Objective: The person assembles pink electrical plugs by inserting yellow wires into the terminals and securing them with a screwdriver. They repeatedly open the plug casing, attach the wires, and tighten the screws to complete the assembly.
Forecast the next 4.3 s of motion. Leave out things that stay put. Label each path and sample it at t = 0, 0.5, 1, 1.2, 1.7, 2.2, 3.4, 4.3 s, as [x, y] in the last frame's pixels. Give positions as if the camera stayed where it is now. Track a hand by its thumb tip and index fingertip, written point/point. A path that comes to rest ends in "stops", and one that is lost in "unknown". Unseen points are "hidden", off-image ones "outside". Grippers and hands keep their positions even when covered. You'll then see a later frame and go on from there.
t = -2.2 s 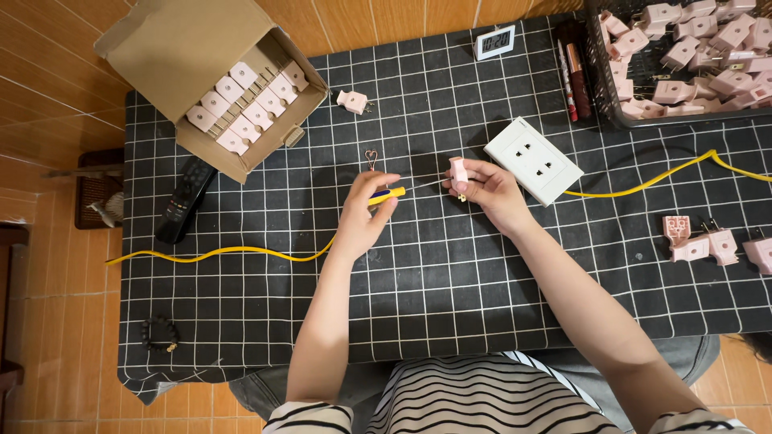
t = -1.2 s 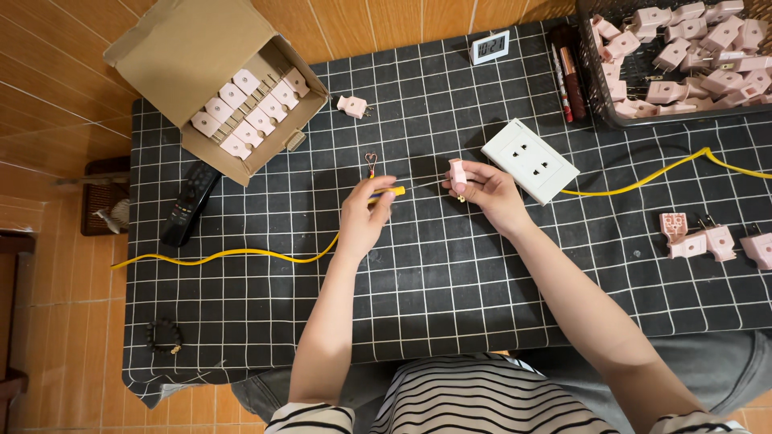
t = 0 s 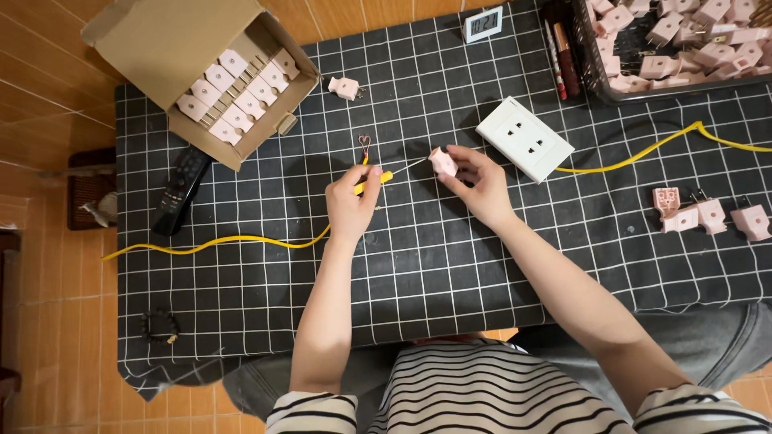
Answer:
yellow and blue screwdriver: [382, 178] [387, 178] [387, 188] [388, 186] [395, 183] [391, 183] [405, 190] [405, 190]
pink plug body: [443, 163] [452, 163] [477, 150] [468, 160] [469, 166] [455, 178] [446, 172] [444, 179]
left hand: [376, 169]/[381, 173] [381, 170]/[385, 175] [383, 178]/[383, 188] [385, 177]/[384, 185] [395, 177]/[393, 182] [385, 175]/[386, 183] [412, 185]/[424, 169] [426, 199]/[422, 174]
right hand: [440, 178]/[450, 147] [463, 156]/[445, 144] [481, 150]/[472, 124] [468, 167]/[468, 132] [469, 174]/[467, 131] [454, 191]/[454, 143] [455, 176]/[431, 163] [451, 179]/[430, 170]

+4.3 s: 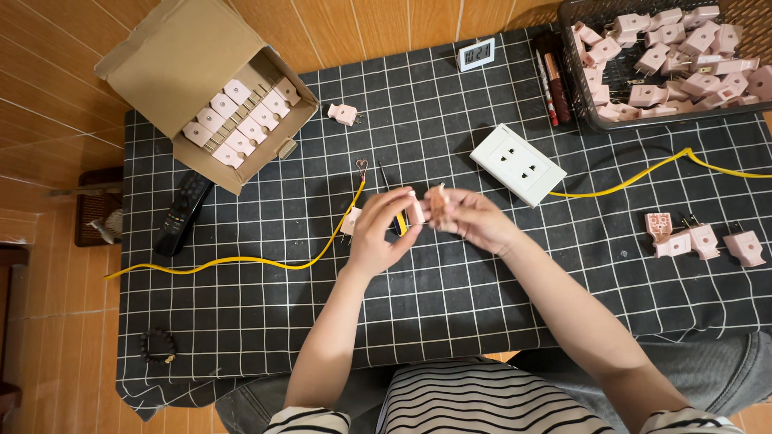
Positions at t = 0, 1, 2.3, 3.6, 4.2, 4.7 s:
pink plug body: [438, 204] [455, 183] [461, 186] [458, 189] [459, 189] [462, 184]
pink plug cover half: [415, 211] [441, 242] stops
left hand: [420, 224]/[415, 200] [403, 217]/[397, 196] [407, 215]/[413, 210] [407, 215]/[406, 209] [413, 221]/[405, 211] [415, 223]/[416, 216]
right hand: [444, 204]/[424, 195] [457, 192]/[452, 167] [453, 186]/[458, 173] [451, 189]/[456, 177] [451, 188]/[456, 177] [458, 183]/[461, 172]

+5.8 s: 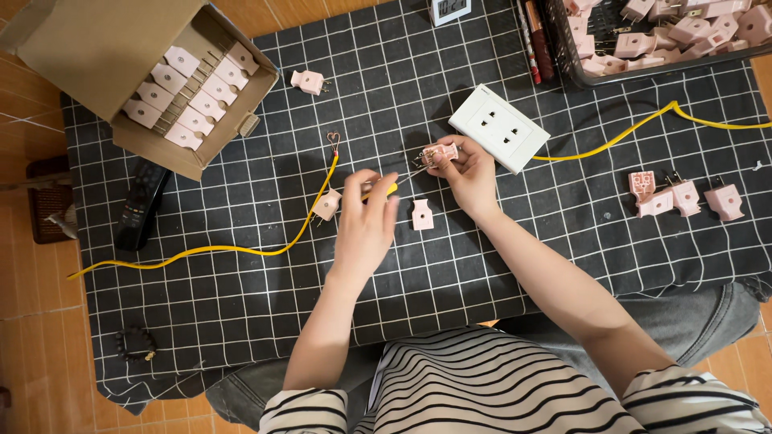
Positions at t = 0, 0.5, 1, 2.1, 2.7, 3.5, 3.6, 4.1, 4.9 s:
left hand: [394, 192]/[393, 177] [409, 201]/[398, 187] [400, 200]/[396, 194] [400, 192]/[388, 187] [396, 197]/[403, 179] [387, 191]/[392, 171] [395, 191]/[393, 175] [392, 185]/[386, 183] [393, 208]/[396, 196]

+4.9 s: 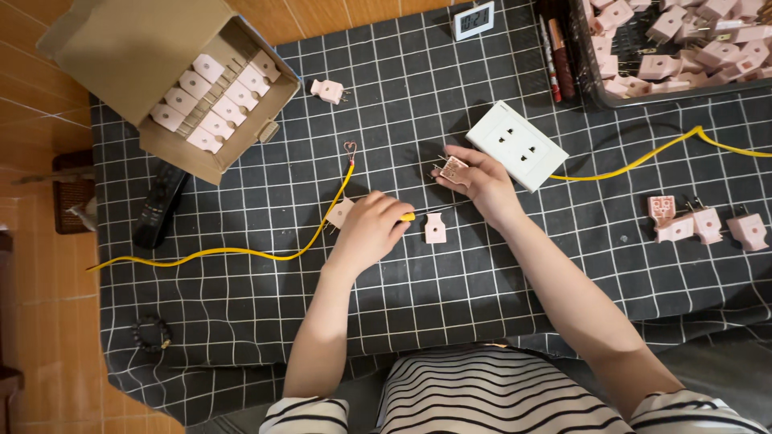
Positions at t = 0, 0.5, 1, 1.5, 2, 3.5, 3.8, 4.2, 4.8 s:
yellow wire with stripped ends: [236, 251] [233, 250] [233, 251] [249, 222] [279, 223] [280, 223] [280, 223] [260, 235] [258, 235]
pink plug body: [455, 170] [469, 176] [461, 185] [467, 185] [467, 185] [467, 185] [467, 185] hidden hidden
brass plug pin with screw: hidden hidden hidden [464, 155] [451, 167] [449, 178] [450, 170] [448, 173] [438, 188]
left hand: [406, 222]/[410, 210] [339, 187]/[335, 183] [346, 186]/[346, 187] [372, 170]/[372, 168] [434, 191]/[437, 181] [429, 192]/[428, 184] [434, 199]/[432, 189] [378, 171]/[375, 153] [431, 193]/[435, 184]
right hand: [457, 173]/[445, 148] [461, 159]/[455, 161] [452, 169]/[447, 170] [466, 159]/[462, 153] [462, 161]/[455, 154] [455, 174]/[454, 168] [460, 164]/[457, 160] [455, 168]/[451, 165] [438, 189]/[437, 183]

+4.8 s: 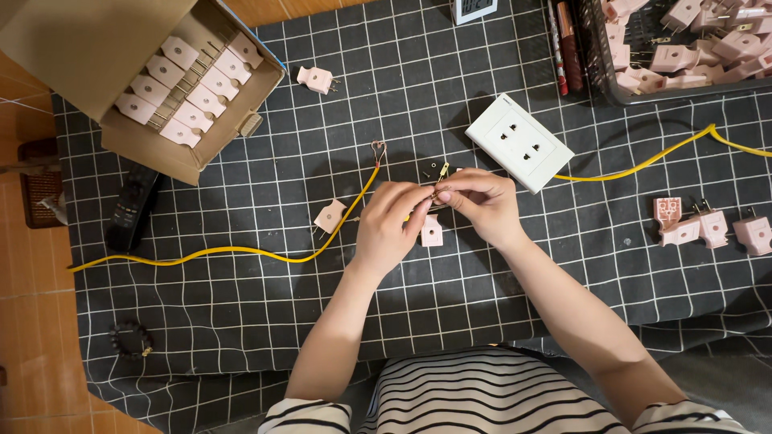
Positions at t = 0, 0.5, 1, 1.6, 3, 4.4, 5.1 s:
yellow wire with stripped ends: [238, 250] [238, 250] [238, 250] [248, 246] [256, 248] stops
left hand: [428, 200]/[432, 191] [431, 201]/[428, 194] [421, 193]/[414, 189] [392, 187]/[401, 164] [425, 200]/[425, 200] [419, 202]/[420, 204] [432, 211]/[425, 200]
right hand: [435, 194]/[434, 188] [434, 193]/[433, 189] [441, 185]/[437, 180] [451, 173]/[446, 170] [438, 187]/[435, 182] [424, 209]/[427, 203] [435, 190]/[435, 183]

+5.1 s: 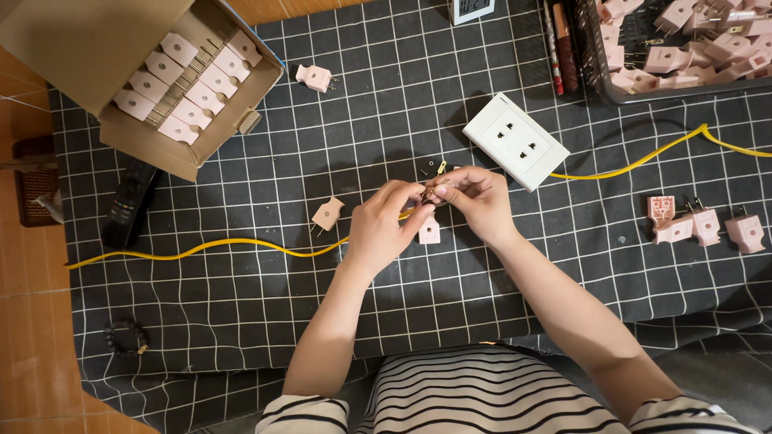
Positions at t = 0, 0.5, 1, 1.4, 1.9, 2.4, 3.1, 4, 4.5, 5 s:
yellow and blue screwdriver: [404, 216] [404, 216] [404, 216] [404, 216] [389, 234] [346, 247] [363, 234] [356, 234] [362, 232] [370, 230]
yellow wire with stripped ends: [255, 241] [257, 242] [254, 244] [260, 242] [258, 245] [255, 253] stops
brass plug pin with screw: [431, 194] [434, 193] [432, 187] [439, 176] [439, 178] [433, 192] [430, 202] [430, 201] [426, 205] [433, 196]
left hand: [429, 207]/[423, 196] [423, 201]/[415, 201] [364, 180]/[361, 178] [399, 232]/[404, 228] [377, 244]/[386, 230] [360, 246]/[352, 229] [373, 236]/[374, 227] [369, 228]/[372, 228] [378, 227]/[365, 228] [388, 236]/[391, 220]
right hand: [432, 186]/[432, 180] [435, 186]/[434, 183] [433, 185]/[435, 181] [440, 173]/[441, 172] [443, 177]/[442, 172] [439, 185]/[438, 180] [434, 197]/[433, 190] [433, 198]/[434, 192] [426, 203]/[427, 197] [437, 192]/[435, 187]

